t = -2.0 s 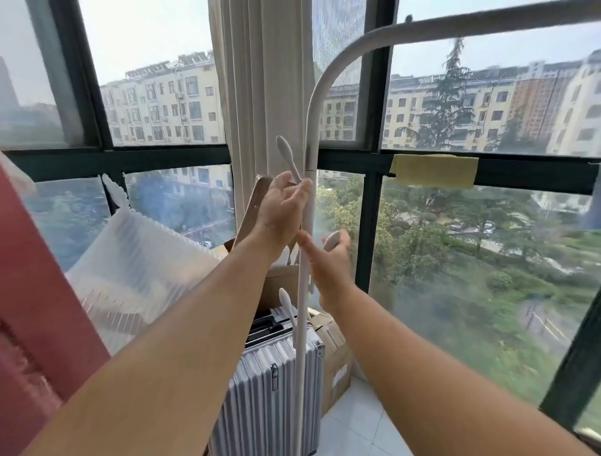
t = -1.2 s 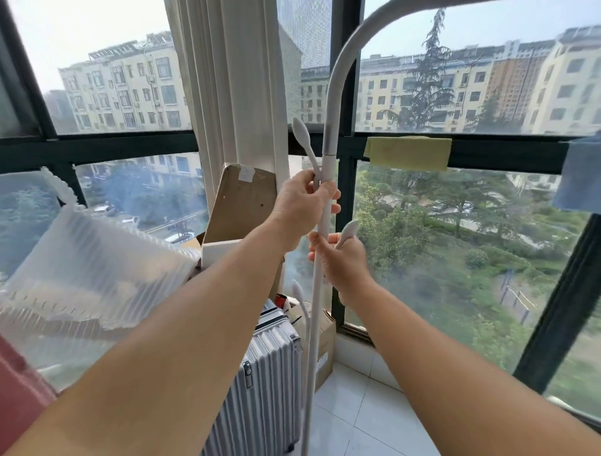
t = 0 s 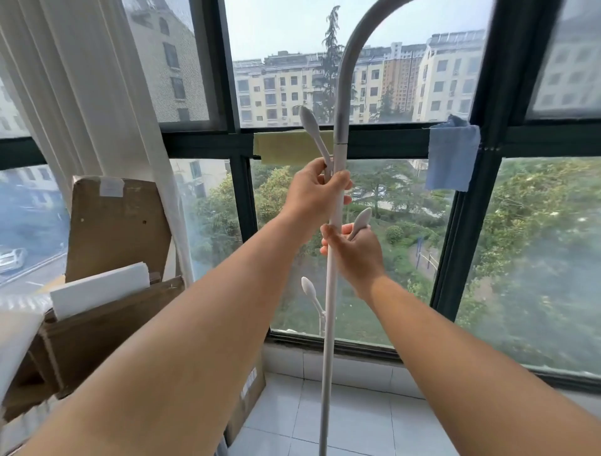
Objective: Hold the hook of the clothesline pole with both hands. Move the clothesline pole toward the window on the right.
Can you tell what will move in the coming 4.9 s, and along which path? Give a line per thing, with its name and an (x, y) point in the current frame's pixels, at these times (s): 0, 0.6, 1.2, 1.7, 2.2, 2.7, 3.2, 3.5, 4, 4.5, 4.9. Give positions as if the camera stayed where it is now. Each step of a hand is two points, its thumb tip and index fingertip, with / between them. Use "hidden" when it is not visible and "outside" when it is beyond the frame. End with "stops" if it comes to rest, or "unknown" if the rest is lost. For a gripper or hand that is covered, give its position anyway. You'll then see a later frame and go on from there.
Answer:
white metal clothes rack with hooks: (332, 256) (383, 234) (446, 250) (543, 269) outside outside outside outside outside outside hidden
left hand: (346, 170)/(346, 168) (407, 163)/(404, 166) (492, 163)/(486, 172) outside outside outside outside outside outside unknown
right hand: (324, 223)/(334, 233) (382, 206)/(395, 218) (453, 209)/(475, 222) (552, 213)/(568, 240) outside outside outside outside outside outside outside

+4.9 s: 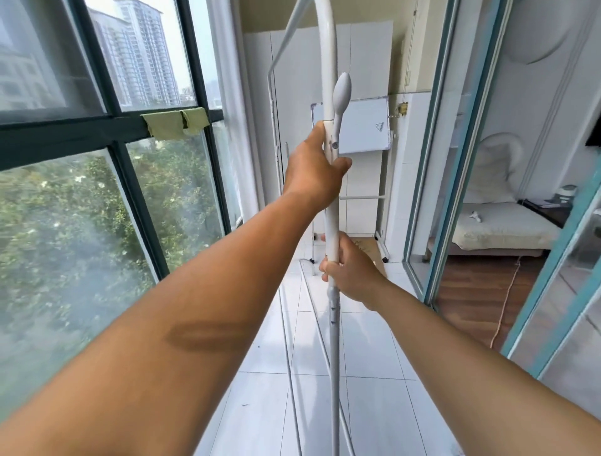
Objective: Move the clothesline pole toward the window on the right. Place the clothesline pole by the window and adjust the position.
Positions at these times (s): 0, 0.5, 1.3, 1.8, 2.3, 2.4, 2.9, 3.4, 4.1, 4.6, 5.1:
white metal clothes rack with hooks: (332, 237) (372, 213) (379, 193) (380, 188) (373, 182) (371, 181) (358, 178) (331, 173) (315, 168) (303, 162) (293, 160)
left hand: (346, 160)/(339, 138) (387, 148)/(378, 133) (392, 138)/(386, 125) (394, 135)/(385, 125) (384, 132)/(368, 114) (382, 131)/(365, 116) (365, 130)/(351, 114) (337, 130)/(325, 114) (318, 136)/(315, 134) (303, 133)/(302, 132) (293, 130)/(291, 129)
right hand: (325, 262)/(315, 240) (361, 237)/(354, 219) (370, 218)/(364, 204) (372, 210)/(368, 201) (366, 202)/(362, 202) (365, 202)/(360, 200) (352, 196)/(347, 194) (327, 191)/(325, 190) (312, 185)/(309, 182) (301, 178)/(299, 177) (292, 174)/(290, 174)

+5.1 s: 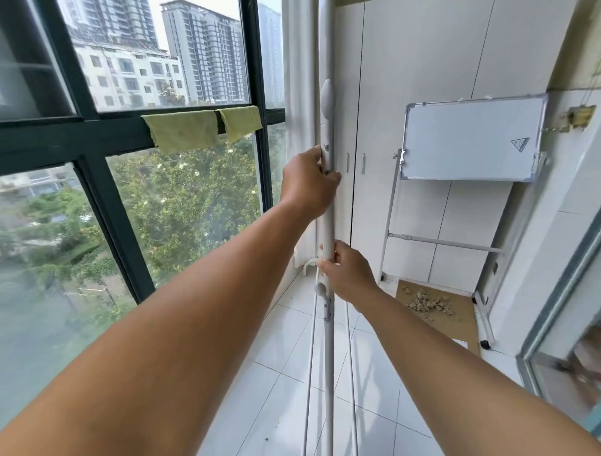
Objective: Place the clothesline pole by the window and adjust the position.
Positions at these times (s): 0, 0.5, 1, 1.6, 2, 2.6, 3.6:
white metal clothes rack with hooks: (328, 235) (300, 222) (247, 223) (175, 216) (139, 210) (114, 204) (122, 208)
left hand: (333, 172)/(332, 166) (300, 168)/(299, 165) (242, 167)/(244, 165) (161, 165)/(168, 150) (122, 162)/(129, 146) (97, 156)/(102, 141) (108, 160)/(115, 153)
right hand: (323, 259)/(321, 256) (297, 246)/(295, 240) (248, 244)/(247, 244) (174, 235)/(179, 231) (138, 229)/(142, 224) (115, 222)/(119, 218) (125, 225)/(134, 222)

